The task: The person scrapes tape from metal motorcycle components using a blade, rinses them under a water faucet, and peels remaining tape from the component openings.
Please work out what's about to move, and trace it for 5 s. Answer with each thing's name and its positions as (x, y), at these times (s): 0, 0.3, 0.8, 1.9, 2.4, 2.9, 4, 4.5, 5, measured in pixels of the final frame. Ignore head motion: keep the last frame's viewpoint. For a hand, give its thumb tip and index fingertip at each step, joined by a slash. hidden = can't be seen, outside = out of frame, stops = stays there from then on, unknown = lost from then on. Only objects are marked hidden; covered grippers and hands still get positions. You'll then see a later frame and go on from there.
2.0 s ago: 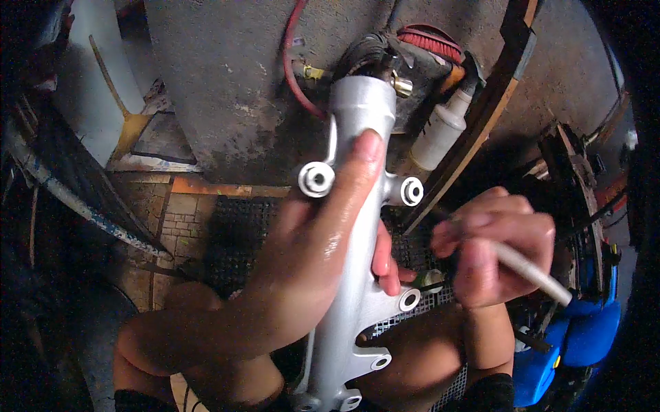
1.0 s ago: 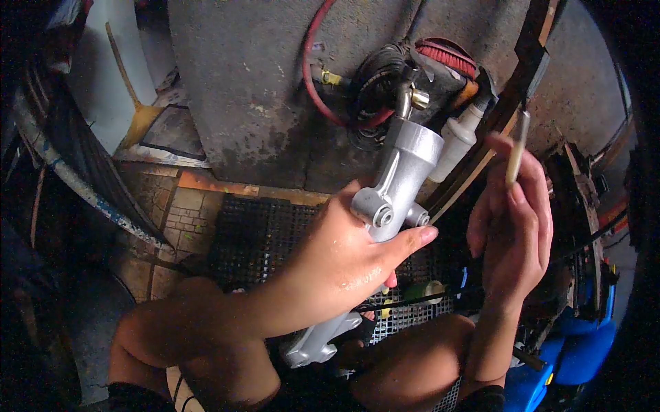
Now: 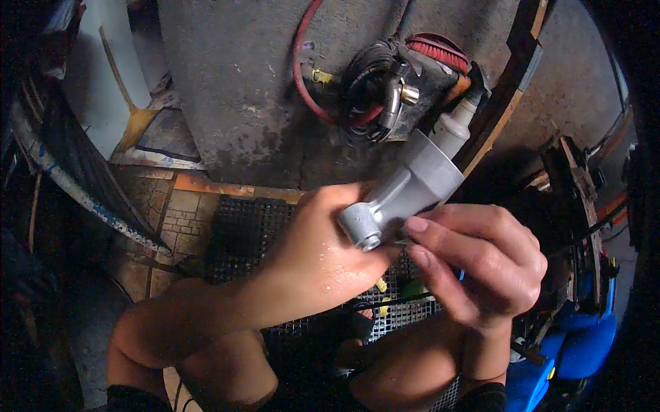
silver motorcycle fork leg: (392, 206) (396, 209) (401, 215) (398, 213) (397, 199) (399, 216) (402, 223) stops
craft knife with pale handle: (407, 242) (448, 252) (397, 252) (399, 239) (405, 221) (402, 246) (405, 252) (404, 244) (412, 250)
left hand: (391, 253)/(394, 217) (405, 256)/(399, 225) (380, 247)/(379, 219) (385, 249)/(384, 231) (397, 246)/(393, 223) (383, 247)/(377, 231) (388, 254)/(377, 242) (393, 262)/(392, 244) (393, 266)/(389, 249)
right hand: (416, 248)/(424, 231) (411, 260)/(416, 234) (415, 262)/(425, 232) (409, 250)/(421, 226) (403, 233)/(422, 219) (410, 254)/(424, 232) (410, 263)/(428, 238) (407, 257)/(427, 232) (412, 266)/(435, 235)

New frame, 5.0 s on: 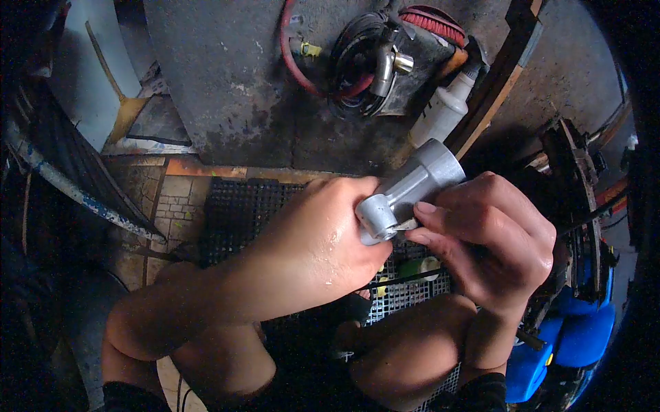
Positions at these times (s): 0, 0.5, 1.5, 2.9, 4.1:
silver motorcycle fork leg: (399, 198) (401, 197) (399, 198) (404, 204) (414, 210)
craft knife with pale handle: (408, 225) (416, 224) (411, 222) (414, 232) (424, 245)
left hand: (388, 244)/(383, 225) (392, 241)/(387, 223) (390, 242)/(388, 223) (398, 245)/(391, 226) (420, 271)/(424, 221)
right hand: (410, 243)/(434, 208) (411, 238)/(437, 207) (411, 242)/(433, 210) (414, 250)/(439, 225) (417, 255)/(456, 249)

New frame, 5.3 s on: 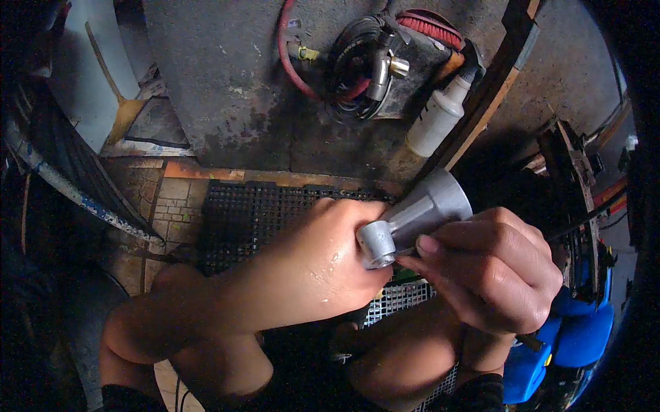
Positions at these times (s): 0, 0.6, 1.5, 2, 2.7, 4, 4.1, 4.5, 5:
silver motorcycle fork leg: (402, 227) (404, 229) (400, 231) (400, 232) (401, 234) (345, 236) (333, 225) (314, 272) (358, 239)
craft knife with pale handle: (406, 252) (414, 252) (407, 256) (410, 255) (407, 260) (447, 200) (448, 189) (391, 209) (388, 221)
left hand: (398, 272)/(392, 250) (397, 275)/(389, 258) (392, 273)/(383, 259) (395, 275)/(383, 262) (393, 276)/(381, 262) (356, 257)/(357, 219) (352, 243)/(352, 212) (366, 246)/(363, 235) (385, 268)/(383, 242)
right hand: (406, 263)/(433, 249) (421, 270)/(441, 249) (417, 270)/(432, 248) (420, 270)/(432, 250) (420, 275)/(430, 252) (441, 213)/(452, 206) (435, 206)/(442, 202) (402, 216)/(407, 224) (398, 232)/(413, 241)

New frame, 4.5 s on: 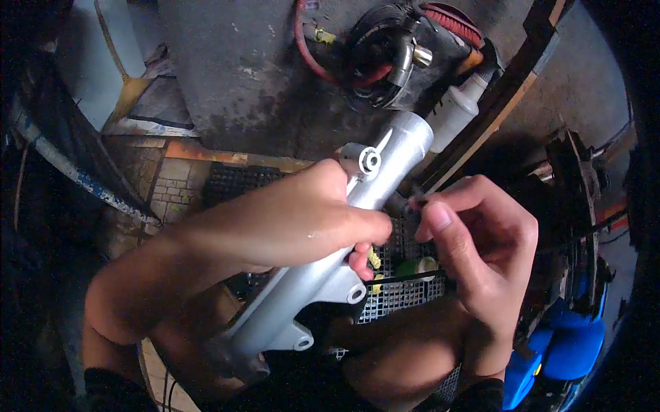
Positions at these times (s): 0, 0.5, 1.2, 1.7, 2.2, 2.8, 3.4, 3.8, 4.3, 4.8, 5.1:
silver motorcycle fork leg: (325, 263) (376, 229) (374, 240) (385, 243) (383, 234) (395, 238) (398, 238) (392, 237) (390, 226) (392, 228) (387, 221)
craft knife with pale handle: (419, 198) (413, 210) (448, 238) (433, 219) (424, 217) (426, 220) (441, 217) (435, 215) (427, 208) (432, 210) (425, 200)
left hand: (385, 237)/(381, 226) (404, 263)/(401, 234) (391, 262)/(391, 217) (405, 273)/(409, 215) (417, 258)/(411, 207) (425, 261)/(415, 211) (419, 264)/(410, 209) (417, 259)/(414, 207) (412, 242)/(412, 181) (416, 246)/(412, 178) (414, 236)/(408, 168)
right hand: (431, 206)/(433, 215) (424, 223)/(438, 234) (417, 241)/(435, 243) (438, 231)/(451, 235) (423, 233)/(446, 222) (428, 233)/(449, 223) (431, 230)/(466, 224) (424, 233)/(460, 222) (419, 222)/(455, 225) (425, 227)/(463, 228) (418, 215)/(453, 219)

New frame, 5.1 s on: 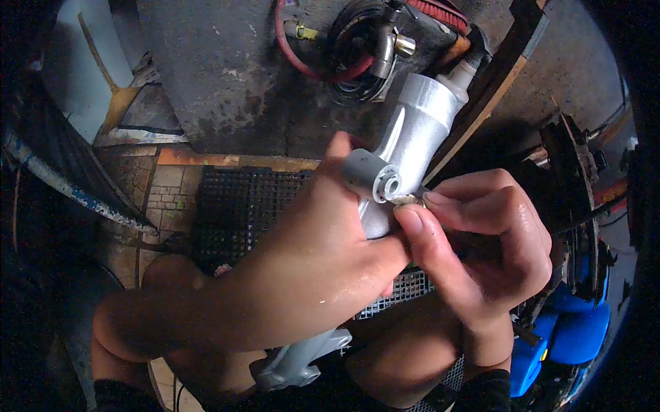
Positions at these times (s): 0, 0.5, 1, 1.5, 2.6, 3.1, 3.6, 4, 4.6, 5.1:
silver motorcycle fork leg: (373, 221) (380, 222) (387, 226) (389, 229) (377, 229) (372, 222) (377, 223) (379, 235) (378, 237) (380, 244)
craft knife with pale handle: (409, 200) (411, 207) (419, 219) (423, 216) (416, 220) (413, 204) (415, 209) (427, 222) (419, 215) (421, 217)
left hand: (402, 237)/(393, 165) (398, 233)/(390, 156) (396, 241)/(386, 159) (399, 244)/(387, 149) (396, 241)/(389, 177) (391, 250)/(391, 197) (401, 239)/(389, 171) (407, 259)/(398, 194) (415, 263)/(421, 230) (413, 265)/(413, 227)
right hand: (403, 216)/(442, 219) (406, 220)/(438, 221) (408, 229)/(449, 226) (412, 228)/(450, 227) (419, 226)/(451, 223) (413, 210)/(443, 211) (414, 212)/(445, 214) (423, 239)/(457, 219) (432, 228)/(453, 207) (425, 232)/(448, 216)

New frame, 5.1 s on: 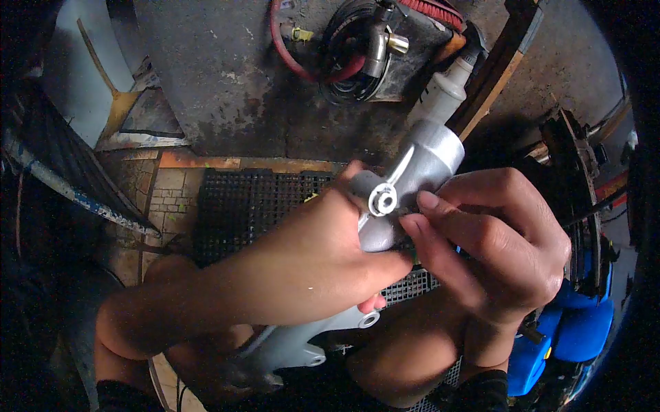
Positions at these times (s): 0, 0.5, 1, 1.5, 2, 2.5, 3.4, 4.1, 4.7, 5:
silver motorcycle fork leg: (371, 239) (371, 261) (374, 273) (375, 279) (375, 280) (375, 283) (373, 279) (365, 256) (324, 191) (320, 188)
craft knife with pale handle: (408, 211) (425, 224) (422, 231) (421, 241) (427, 237) (420, 246) (417, 241) (441, 209) (446, 188) (458, 202)
left hand: (404, 260)/(405, 222) (391, 300)/(377, 311) (396, 312)/(380, 320) (401, 314)/(382, 323) (399, 315)/(381, 320) (396, 317)/(388, 320) (393, 313)/(369, 323) (397, 290)/(383, 294) (369, 200)/(365, 170) (361, 198)/(354, 156)
right hand: (414, 226)/(434, 209) (432, 238)/(452, 225) (438, 259)/(458, 243) (435, 263)/(451, 243) (439, 251)/(461, 241) (437, 260)/(455, 246) (429, 263)/(439, 237) (447, 223)/(476, 203) (455, 194)/(467, 182) (433, 209)/(458, 193)

